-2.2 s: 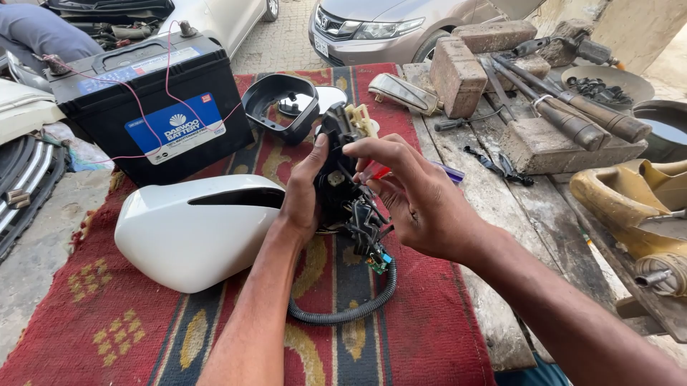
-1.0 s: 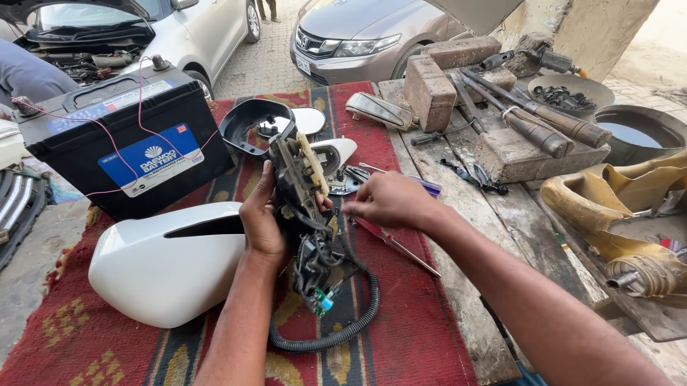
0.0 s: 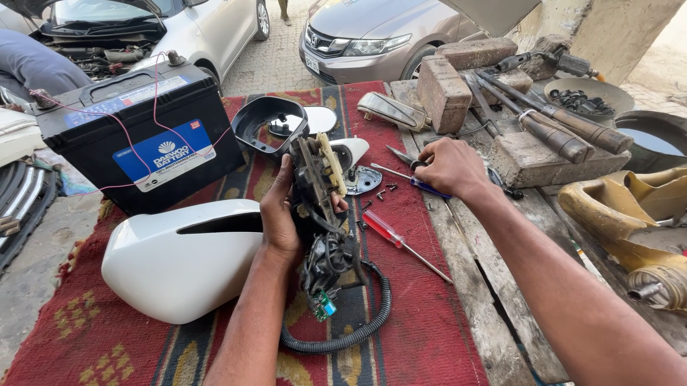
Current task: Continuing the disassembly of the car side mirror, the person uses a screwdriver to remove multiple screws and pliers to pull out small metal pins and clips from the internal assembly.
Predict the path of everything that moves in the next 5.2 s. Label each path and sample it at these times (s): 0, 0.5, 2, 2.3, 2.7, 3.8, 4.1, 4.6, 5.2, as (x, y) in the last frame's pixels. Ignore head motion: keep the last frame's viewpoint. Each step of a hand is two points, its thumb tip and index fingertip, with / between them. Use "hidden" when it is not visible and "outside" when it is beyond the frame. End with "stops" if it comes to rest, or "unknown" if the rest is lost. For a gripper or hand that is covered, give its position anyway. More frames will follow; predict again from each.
black side mirror internal assembly with wiring: (319, 206) (329, 197) stops
red and black long-nose pliers: (414, 164) (432, 171) stops
left hand: (284, 151)/(332, 176) (298, 147)/(340, 174) (293, 146)/(337, 173) (297, 146)/(336, 168) (298, 143)/(340, 169) (312, 145)/(342, 155) stops
right hand: (416, 173)/(418, 161) (391, 192)/(389, 191) (388, 190)/(385, 188) (390, 190)/(386, 186) (378, 145)/(374, 138) (327, 211)/(327, 208) (339, 207)/(339, 209) (344, 211)/(343, 212) (343, 215)/(337, 213)

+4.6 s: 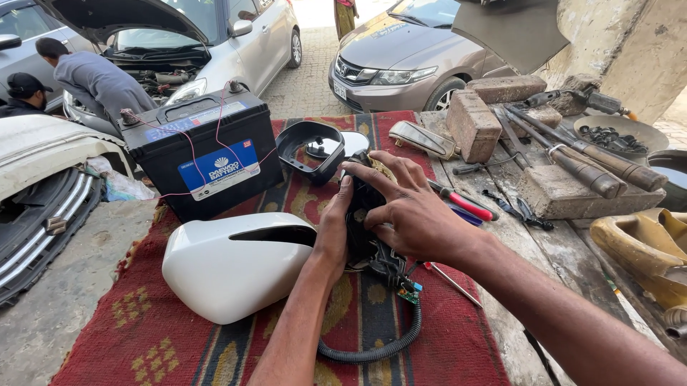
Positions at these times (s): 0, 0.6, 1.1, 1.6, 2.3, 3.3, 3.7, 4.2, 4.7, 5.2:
red-handled screwdriver: (434, 268) (434, 268) (434, 268) (434, 268) (434, 268) (434, 268) (434, 268) (434, 268) (435, 251) (424, 149)
left hand: (352, 166)/(374, 181) (349, 166)/(370, 178) (348, 167)/(368, 173) (357, 165)/(374, 183) (354, 166)/(367, 192) (353, 166)/(369, 187) (346, 176)/(363, 186) (344, 174)/(360, 177) (332, 178)/(349, 182) (346, 176)/(347, 171)
right hand: (370, 231)/(370, 231) (370, 234)/(364, 232) (374, 234)/(367, 233) (376, 227)/(375, 225) (375, 224)/(375, 225) (367, 224)/(372, 220) (401, 185)/(389, 178) (432, 204)/(427, 202) (405, 247)/(401, 241) (419, 140)/(431, 96)

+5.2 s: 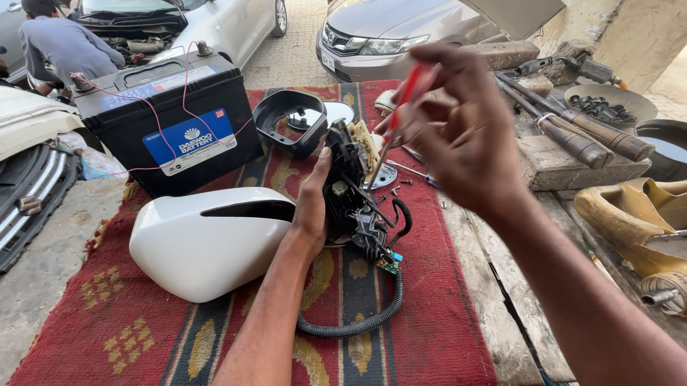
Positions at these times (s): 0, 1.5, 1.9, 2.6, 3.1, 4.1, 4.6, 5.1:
red-handled screwdriver: (399, 116) (370, 163) (372, 167) (369, 167) (369, 163) (363, 166) (370, 166) (362, 139)
left hand: (325, 152)/(328, 147) (328, 147)/(344, 143) (327, 147)/(337, 143) (325, 147)/(345, 142) (329, 145)/(367, 148) (328, 148)/(344, 144) (328, 149)/(341, 143) (329, 148)/(348, 142)
right hand: (403, 111)/(416, 58) (379, 168)/(385, 133) (382, 173)/(386, 140) (378, 172)/(385, 139) (377, 168)/(384, 134) (374, 172)/(383, 139) (384, 168)/(389, 133) (379, 148)/(357, 118)

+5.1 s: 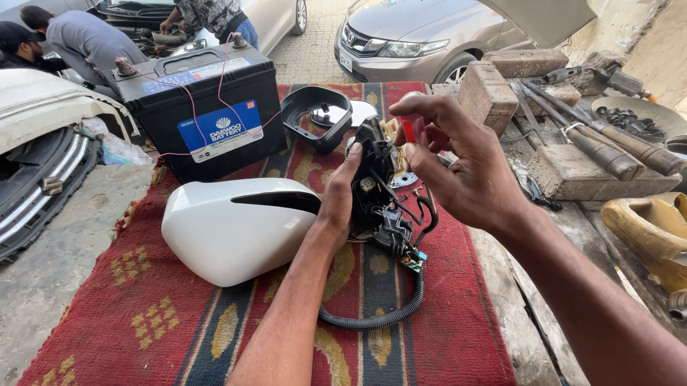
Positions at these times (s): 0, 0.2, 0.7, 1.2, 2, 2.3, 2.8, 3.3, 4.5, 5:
red-handled screwdriver: (410, 134) (402, 160) (394, 157) (383, 174) (471, 128) (434, 201) (432, 225) (432, 225) hidden hidden
left hand: (357, 145)/(373, 141) (357, 145)/(376, 143) (358, 147)/(365, 146) (358, 146)/(365, 146) (360, 147)/(371, 143) (349, 147)/(361, 150) (359, 141)/(383, 150) (378, 153)/(384, 169) (373, 150)/(379, 174) (375, 154)/(379, 173)
right hand: (412, 147)/(393, 115) (404, 177)/(386, 167) (379, 170)/(379, 149) (378, 181)/(370, 170) (482, 98)/(482, 79) (417, 181)/(421, 168) (397, 210)/(397, 211) (381, 298)/(383, 289) (386, 209)/(391, 213) (386, 213)/(394, 216)

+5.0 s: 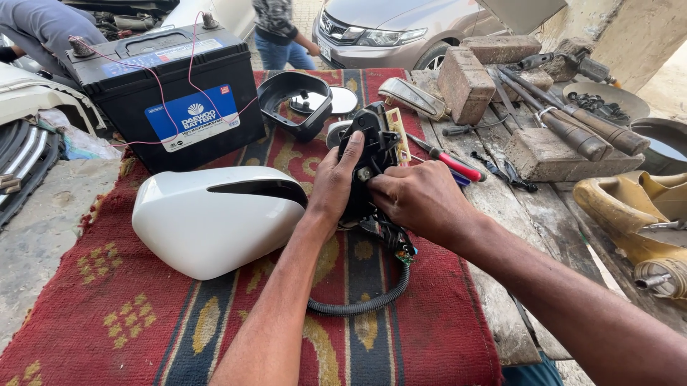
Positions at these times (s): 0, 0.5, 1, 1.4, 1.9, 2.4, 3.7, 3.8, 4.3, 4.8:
left hand: (359, 135)/(363, 155) (363, 136)/(364, 153) (361, 139)/(363, 153) (364, 140)/(366, 150) (372, 140)/(373, 148) (368, 137)/(372, 153) (361, 137)/(370, 153) (362, 137)/(370, 153) (369, 141)/(373, 153) (375, 140)/(379, 152)

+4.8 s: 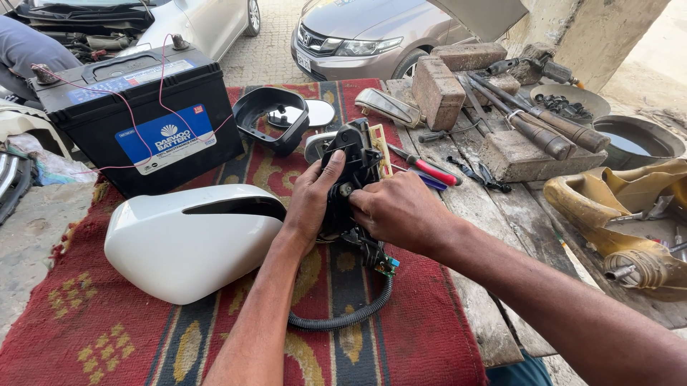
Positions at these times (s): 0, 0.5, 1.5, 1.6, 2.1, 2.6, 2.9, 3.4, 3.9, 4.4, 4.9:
red-handled screwdriver: hidden hidden hidden (392, 214) (388, 194) (419, 140) (406, 91) (356, 147) (361, 144) stops
left hand: (349, 151)/(355, 161) (347, 152)/(352, 161) (346, 146)/(354, 155) (344, 145)/(352, 154) (330, 154)/(337, 155) (332, 152)/(342, 158) (331, 151)/(331, 147) (333, 149)/(351, 159) (333, 148)/(352, 165) (333, 148)/(354, 166) (333, 147)/(355, 160)
right hand: (353, 209)/(361, 211) (356, 208)/(366, 212) (365, 201)/(355, 199) (374, 183)/(364, 179) (384, 175)/(389, 169) (412, 125)/(409, 125) (404, 98)/(433, 23) (351, 159)/(359, 108) (357, 154)/(363, 100) (359, 154)/(367, 104) (361, 152)/(371, 105)

